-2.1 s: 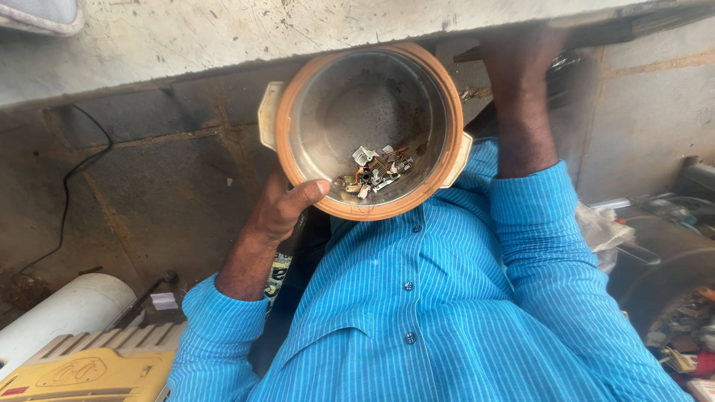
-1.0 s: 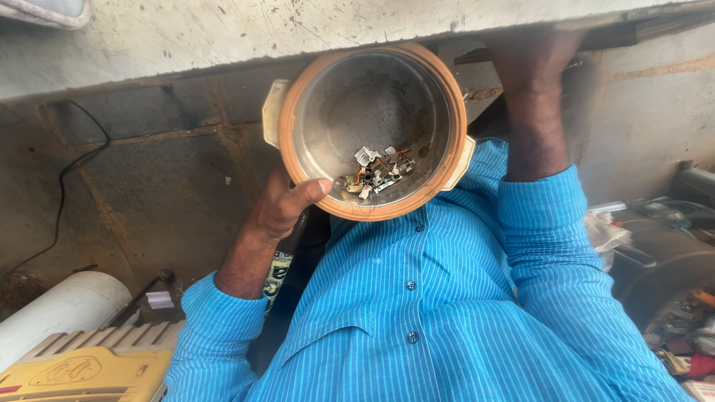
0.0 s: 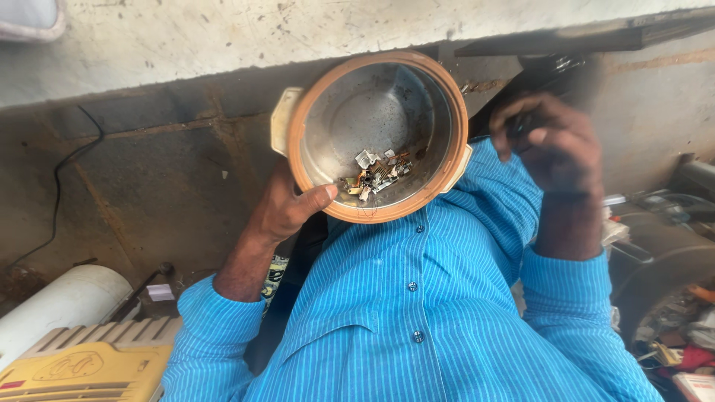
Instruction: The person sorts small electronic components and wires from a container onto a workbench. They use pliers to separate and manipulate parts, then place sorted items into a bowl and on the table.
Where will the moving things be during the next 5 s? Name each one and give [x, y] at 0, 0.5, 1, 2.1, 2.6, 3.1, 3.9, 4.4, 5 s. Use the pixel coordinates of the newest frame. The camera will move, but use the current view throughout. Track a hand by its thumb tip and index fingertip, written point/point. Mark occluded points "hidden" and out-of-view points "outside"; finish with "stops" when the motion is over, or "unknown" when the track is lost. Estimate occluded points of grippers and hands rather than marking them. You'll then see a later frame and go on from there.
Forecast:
round orange-rimmed steel-lined container: [377, 136] [390, 140] [404, 135] [430, 137] [430, 137] [428, 144] stops
small brass component with copper wire: hidden hidden [460, 150] hidden hidden outside stops
small metal-framed switch component with wire: hidden hidden hidden hidden [431, 165] [496, 147] [546, 85] outside outside
bunch of small metal scraps: [378, 174] [388, 178] [408, 171] [420, 179] [420, 179] [430, 178] stops
left hand: [330, 193]/[329, 146] [351, 201]/[350, 160] [363, 188]/[363, 147] [382, 190]/[384, 150] [379, 191]/[381, 148] [382, 194]/[378, 143] [380, 197]/[378, 151] [378, 195]/[375, 145] [376, 196]/[383, 148]
right hand: [535, 134]/[513, 119] [438, 159]/[430, 151] [476, 161]/[483, 139] [459, 177]/[450, 158] [445, 177]/[435, 163] [515, 164]/[495, 158] [546, 124]/[543, 115] outside outside

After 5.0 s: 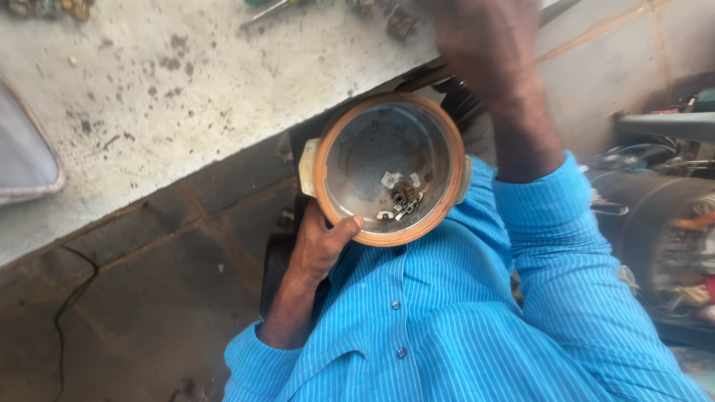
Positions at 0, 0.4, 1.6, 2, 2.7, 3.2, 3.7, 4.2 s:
bunch of small metal scraps: [400, 197] [400, 195] [402, 208] [394, 209] [405, 179] [405, 179] [394, 192] [410, 172]
right hand: [454, 2]/[448, 8] [462, 116]/[457, 110] [413, 168]/[403, 157] [400, 173]/[399, 164] [431, 155]/[433, 142] [444, 181]/[422, 165] [407, 202]/[369, 196] [442, 162]/[433, 154]

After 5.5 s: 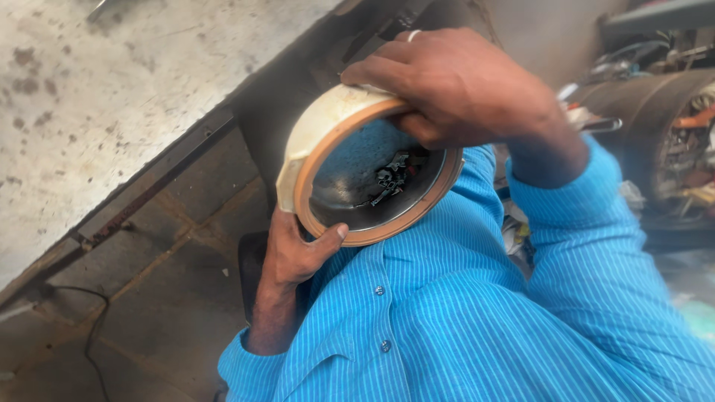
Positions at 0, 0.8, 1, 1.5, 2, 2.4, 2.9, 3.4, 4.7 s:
round orange-rimmed steel-lined container: [371, 165] [625, 134] [635, 147] [658, 186] [680, 181] [679, 192] outside outside hidden
bunch of small metal scraps: [392, 176] [570, 162] [582, 167] [629, 189] hidden hidden hidden hidden hidden
left hand: [344, 229]/[322, 171] [291, 210]/[293, 163] [273, 209]/[281, 165] [245, 192]/[267, 165] [242, 194]/[262, 171] [241, 193]/[260, 172] [238, 195]/[261, 164] [275, 194]/[284, 163] [281, 176]/[284, 150]
right hand: [400, 117]/[353, 69] [660, 139]/[660, 128] [658, 153]/[678, 136] [625, 189]/[704, 192] [619, 186]/[706, 184] [638, 182]/[707, 206] outside outside unknown

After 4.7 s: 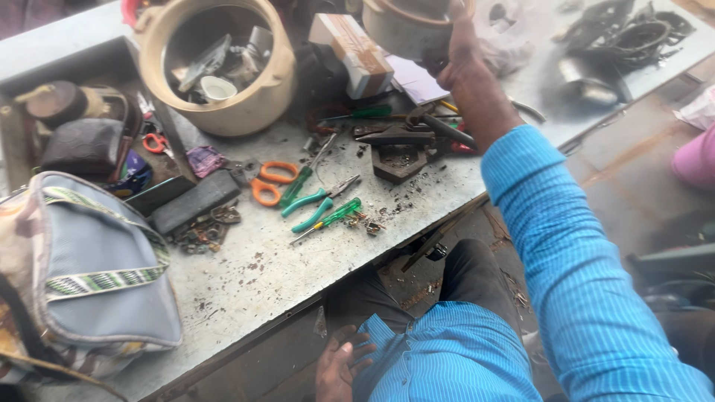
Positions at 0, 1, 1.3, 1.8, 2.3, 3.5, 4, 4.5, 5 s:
round orange-rimmed steel-lined container: [413, 25] [424, 39] [424, 39] [424, 39] [424, 39] hidden hidden hidden hidden
small brass component with copper wire: [354, 220] [354, 220] [354, 220] [354, 220] [354, 220] [364, 203] [343, 189] [349, 196] [347, 196]
left hand: [348, 346]/[352, 329] [376, 301]/[368, 273] [498, 298]/[485, 272] [589, 278]/[591, 246] [567, 320]/[570, 250] [367, 210]/[368, 202] [338, 191]/[343, 181] [342, 201]/[345, 188] [343, 205]/[344, 196]
right hand: outside/[438, 21] [438, 142]/[449, 104] [419, 175]/[435, 147] [426, 173]/[444, 152] [429, 174]/[445, 154] [426, 171]/[439, 151] [389, 181]/[392, 165] [360, 199]/[355, 193] [351, 205]/[352, 193]

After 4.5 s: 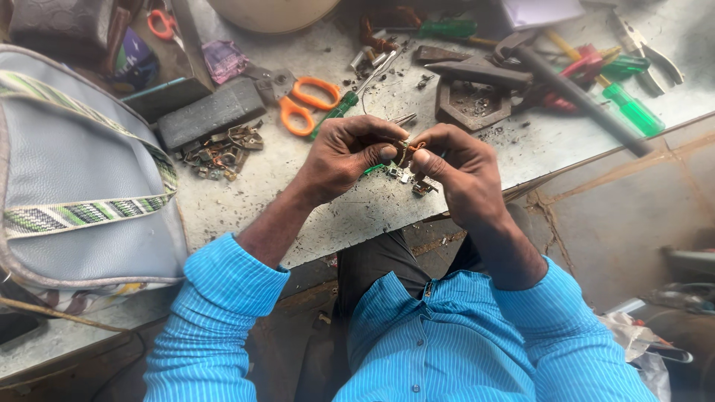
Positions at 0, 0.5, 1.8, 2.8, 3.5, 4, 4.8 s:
small brass component with copper wire: [408, 152] [407, 153] [418, 213] hidden [246, 146] [247, 137] [247, 137]
left hand: [393, 154]/[401, 138] [394, 161]/[398, 147] [398, 182]/[394, 170] [380, 161]/[372, 164] [405, 179]/[399, 161] [392, 180]/[378, 168] [407, 165]/[385, 152]
right hand: [419, 157]/[414, 147] [408, 165]/[413, 149] [433, 223]/[421, 218] [414, 208]/[408, 204] [246, 149]/[243, 144] [338, 147]/[336, 141] [430, 196]/[429, 173]

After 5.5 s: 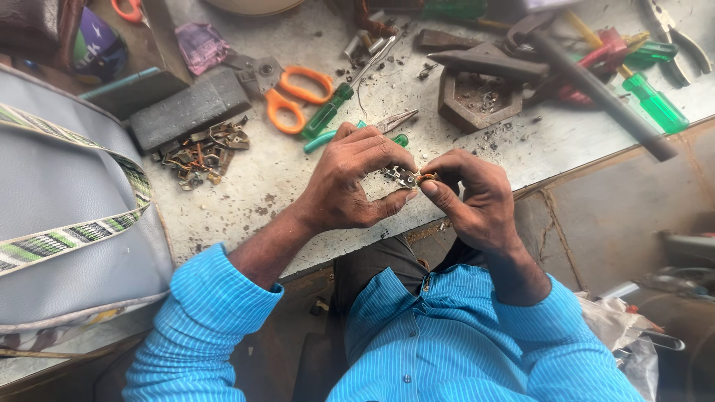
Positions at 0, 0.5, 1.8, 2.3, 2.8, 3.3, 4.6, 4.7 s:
teal-handled needle-nose pliers: [374, 127] [374, 127] [374, 127] [355, 147] [397, 124] [452, 242] [403, 156] [403, 157]
small metal-framed switch component with wire: [407, 178] [400, 181] [327, 97] [324, 86] [306, 85] [330, 95] [348, 112] [349, 113]
left hand: [412, 196]/[411, 173] [393, 200]/[403, 178] [333, 117]/[331, 103] [322, 101]/[327, 81] [308, 101]/[312, 78] [325, 114]/[338, 81] [341, 137]/[345, 97] [342, 138]/[347, 98]
right hand: [423, 185]/[422, 175] [429, 181]/[420, 181] [438, 163]/[436, 151] [388, 136]/[365, 124] [441, 129]/[443, 106] [472, 213]/[439, 213] [396, 167]/[396, 131] [396, 168]/[396, 131]

